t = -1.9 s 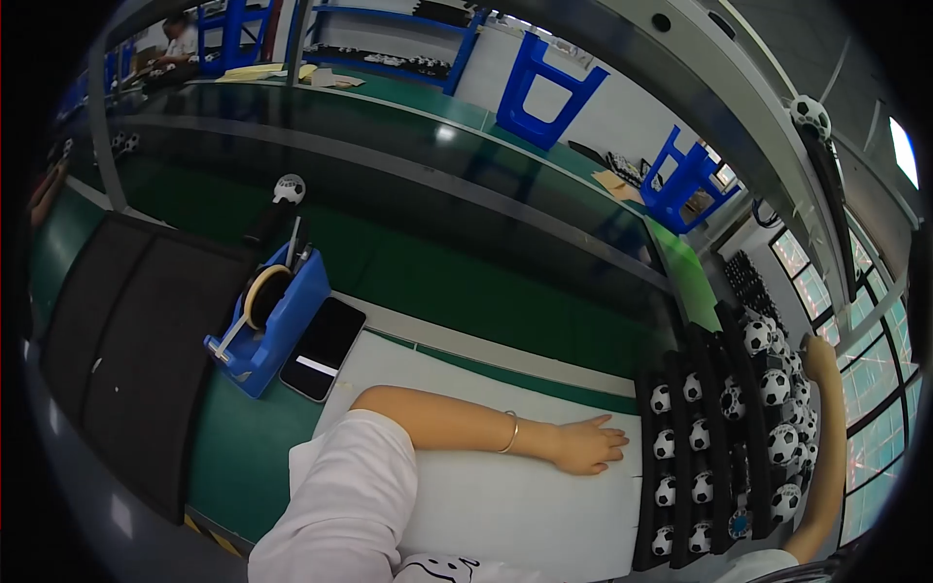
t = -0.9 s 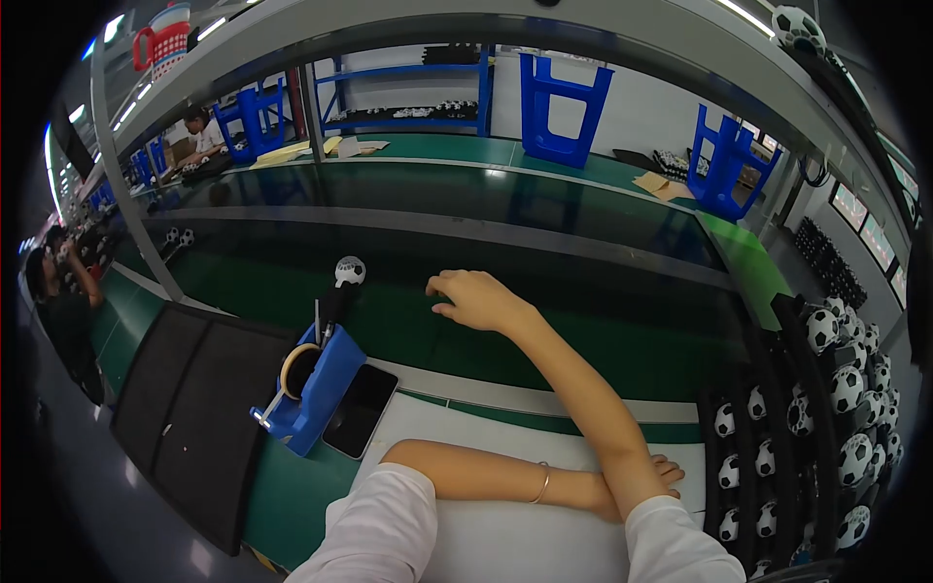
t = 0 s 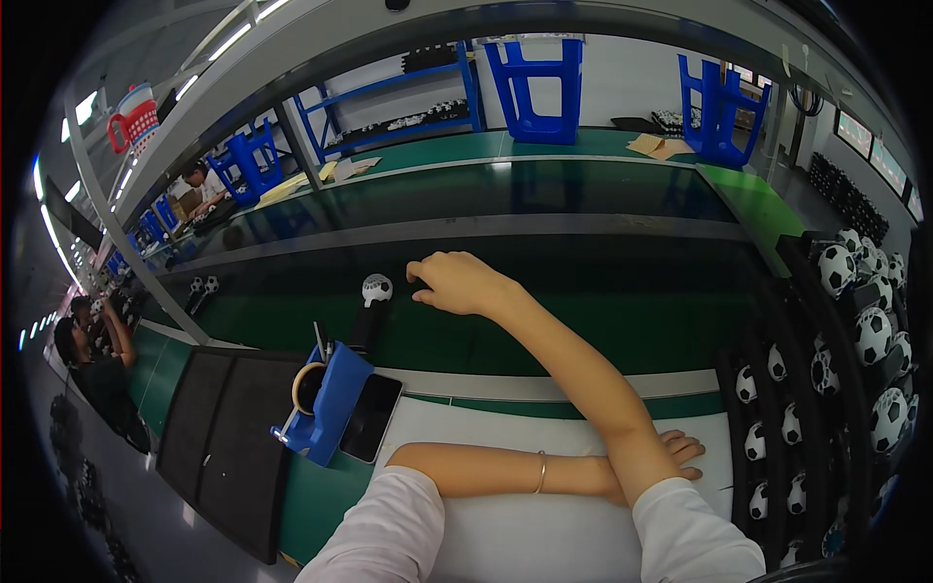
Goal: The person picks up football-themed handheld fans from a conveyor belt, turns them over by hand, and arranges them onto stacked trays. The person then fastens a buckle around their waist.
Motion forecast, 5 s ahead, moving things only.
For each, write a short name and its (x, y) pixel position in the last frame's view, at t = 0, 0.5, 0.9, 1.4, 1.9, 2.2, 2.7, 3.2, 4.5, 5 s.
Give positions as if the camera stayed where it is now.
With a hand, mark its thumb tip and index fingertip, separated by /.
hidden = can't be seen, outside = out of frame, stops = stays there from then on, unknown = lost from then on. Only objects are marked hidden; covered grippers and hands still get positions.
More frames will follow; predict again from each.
football-themed handheld fan: (372, 309) (372, 309) (372, 309) (372, 309) (431, 309) (447, 300) (435, 192) (481, 174) (496, 166) (422, 178)
right hand: (418, 299)/(418, 281) (417, 323)/(415, 303) (408, 340)/(402, 310) (394, 349)/(402, 316) (412, 320)/(425, 294) (425, 313)/(437, 287) (476, 170)/(447, 158) (522, 132)/(473, 134) (547, 140)/(504, 134) (448, 209)/(463, 171)

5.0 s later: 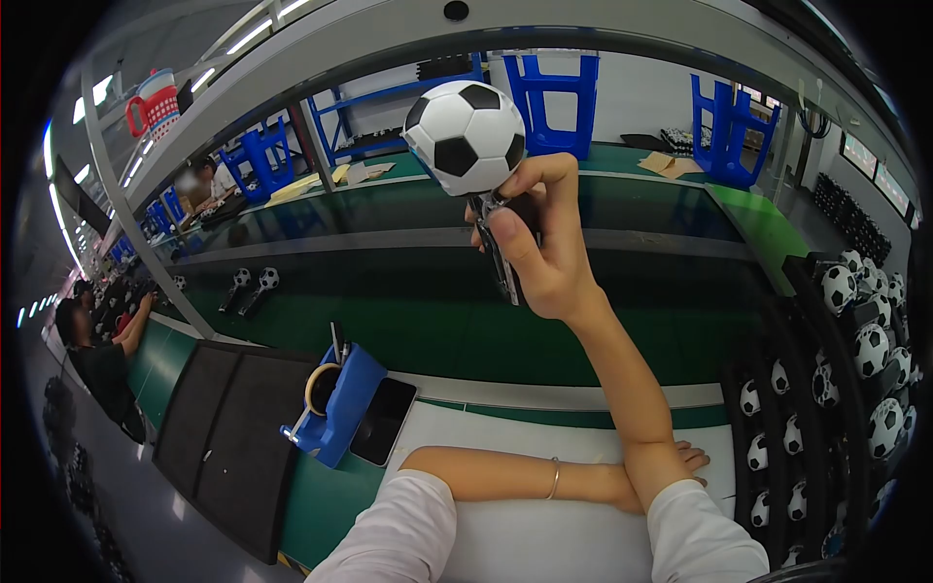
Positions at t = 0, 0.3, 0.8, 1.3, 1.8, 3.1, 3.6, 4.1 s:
football-themed handheld fan: (483, 187) (495, 201) (594, 172) (499, 123) hidden hidden hidden hidden
left hand: (669, 516)/(699, 485) (668, 516)/(698, 485) (670, 512)/(700, 483) (685, 489)/(708, 476) (683, 486)/(703, 477) (688, 484)/(707, 478) (666, 484)/(683, 466) (633, 478)/(645, 462)
right hand: (498, 218)/(513, 182) (551, 192)/(501, 186) (618, 146)/(576, 149) (604, 8)/(534, 14) unknown

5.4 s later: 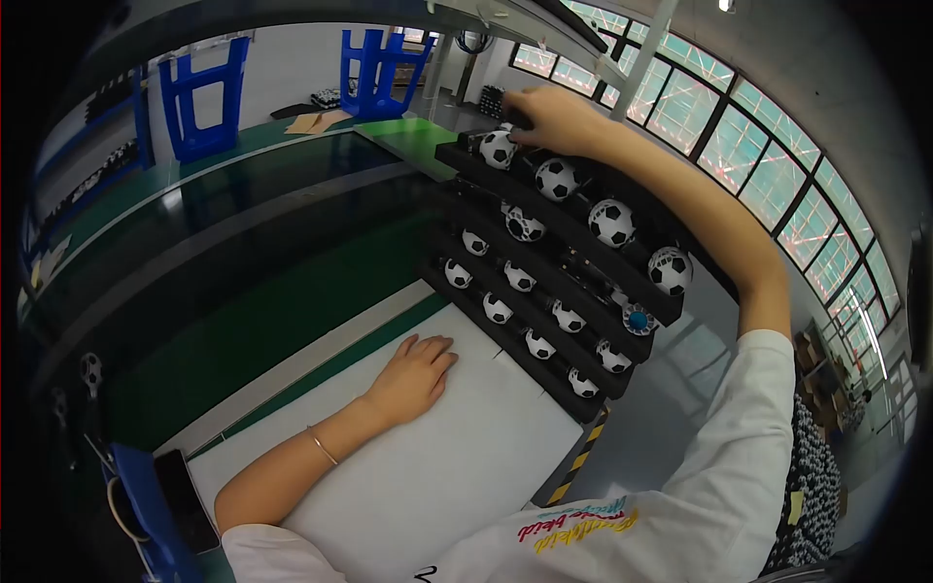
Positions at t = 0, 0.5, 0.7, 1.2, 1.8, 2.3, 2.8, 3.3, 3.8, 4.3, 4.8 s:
football-themed handheld fan: (92, 391) (92, 391) (92, 391) (92, 391) (92, 391) (92, 391) (92, 391) (92, 391) (140, 356) (168, 325) (184, 295)
football-themed handheld fan: (63, 423) (63, 423) (63, 423) (63, 423) (63, 423) (63, 423) (63, 423) (63, 423) (63, 423) (117, 351) (97, 284)
black foam tray: (601, 178) (568, 167) (526, 123) stops
left hand: (440, 379)/(453, 359) (441, 377)/(450, 358) (442, 377)/(448, 360) (438, 365)/(448, 339) (439, 391)/(448, 391) (440, 402)/(443, 394) (427, 393)/(422, 376) (445, 366)/(437, 349) (108, 292)/(92, 280) (151, 365)/(136, 362) (126, 261)/(137, 265)
right hand: (514, 135)/(513, 108) (458, 117)/(462, 100) (445, 123)/(439, 105) (315, 556)/(300, 541) (205, 489)/(191, 487) (193, 480)/(177, 481) (187, 473)/(160, 479) (153, 400)/(137, 394) (156, 346)/(159, 319) (173, 348)/(176, 302) (189, 290)/(201, 291)

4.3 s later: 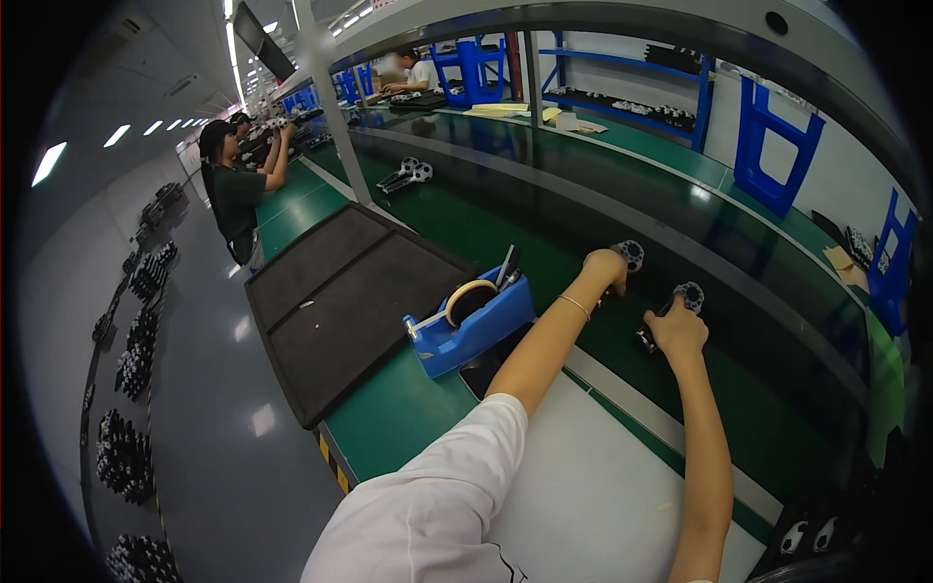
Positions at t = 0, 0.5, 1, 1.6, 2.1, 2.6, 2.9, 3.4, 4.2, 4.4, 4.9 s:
football-themed handheld fan: (674, 313) (701, 312) (785, 253) (828, 259) (832, 269) (824, 251) (829, 246) (838, 251) (814, 277) (821, 280) (840, 296)
football-themed handheld fan: (618, 267) (673, 235) (733, 192) (816, 238) (836, 271) (816, 237) (822, 219) (821, 226) (761, 211) (764, 218) (775, 230)
left hand: (617, 296)/(608, 277) (679, 228)/(683, 240) (688, 165)/(730, 183) (710, 161)/(778, 193) (720, 173)/(797, 229) (732, 184)/(780, 205) (776, 230)/(764, 183) (785, 257)/(771, 193) (714, 169)/(777, 197) (692, 153)/(785, 218) (712, 161)/(790, 243)
right hand: (648, 316)/(680, 296) (698, 305)/(701, 312) (764, 245)/(753, 249) (860, 262)/(812, 228) (867, 264)/(811, 241) (848, 255)/(797, 226) (818, 251)/(832, 235) (806, 256)/(838, 243) (849, 267)/(802, 231) (859, 271)/(814, 230) (892, 305)/(825, 251)

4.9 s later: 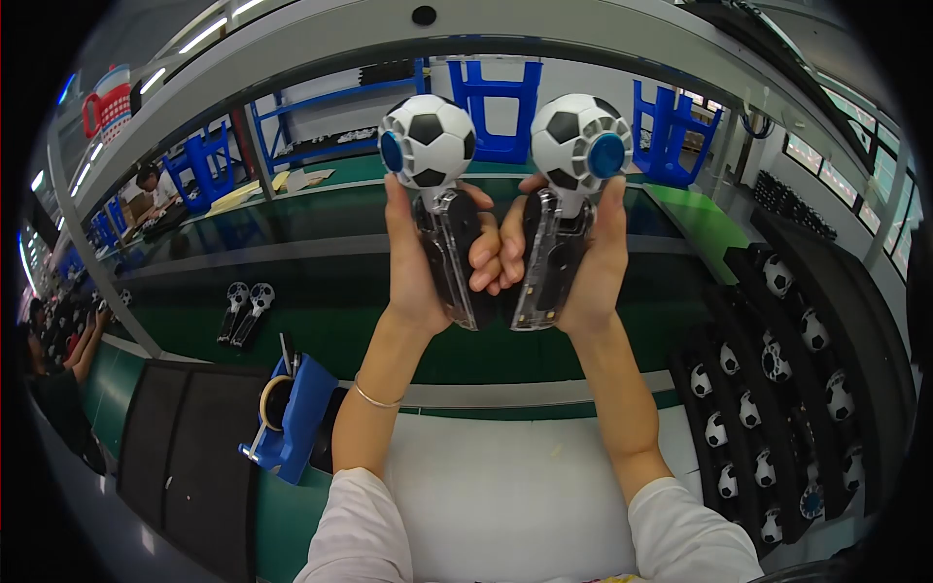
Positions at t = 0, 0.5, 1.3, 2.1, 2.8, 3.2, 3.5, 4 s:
football-themed handheld fan: (564, 208) (585, 222) hidden (867, 276) (871, 273) (865, 263) stops
football-themed handheld fan: (440, 208) (434, 207) (742, 317) (853, 265) (861, 256) (857, 246) stops
black foam tray: (834, 291) (834, 291) (834, 291) (834, 291) (834, 291) (871, 327) (862, 329) (877, 281)
left hand: (377, 178)/(484, 200) (366, 189)/(485, 212) (778, 288)/(754, 307) (861, 267)/(853, 250) (860, 251)/(857, 237) (811, 232)/(785, 230) (804, 228)/(784, 221) (596, 504)/(586, 454)
right hand: (628, 180)/(522, 185) (662, 207)/(525, 196) unknown

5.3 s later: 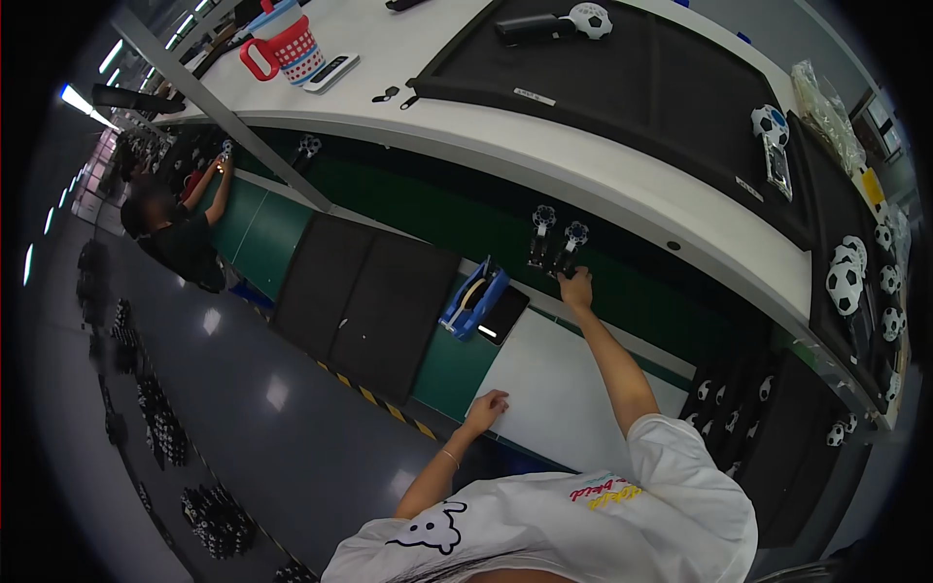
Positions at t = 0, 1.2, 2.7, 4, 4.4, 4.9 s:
football-themed handheld fan: (570, 248) (692, 410) (738, 550) outside outside (813, 560)
football-themed handheld fan: (541, 235) (590, 277) (694, 558) outside outside (799, 536)
left hand: (503, 404)/(508, 396) (592, 271)/(587, 272) (655, 533)/(685, 492) outside (705, 571)/(729, 573) (780, 523)/(780, 496)
right hand: (557, 277)/(577, 271) (673, 410)/(670, 406) (747, 525)/(736, 503) outside/(708, 582) (764, 566)/(745, 566) (792, 543)/(801, 532)

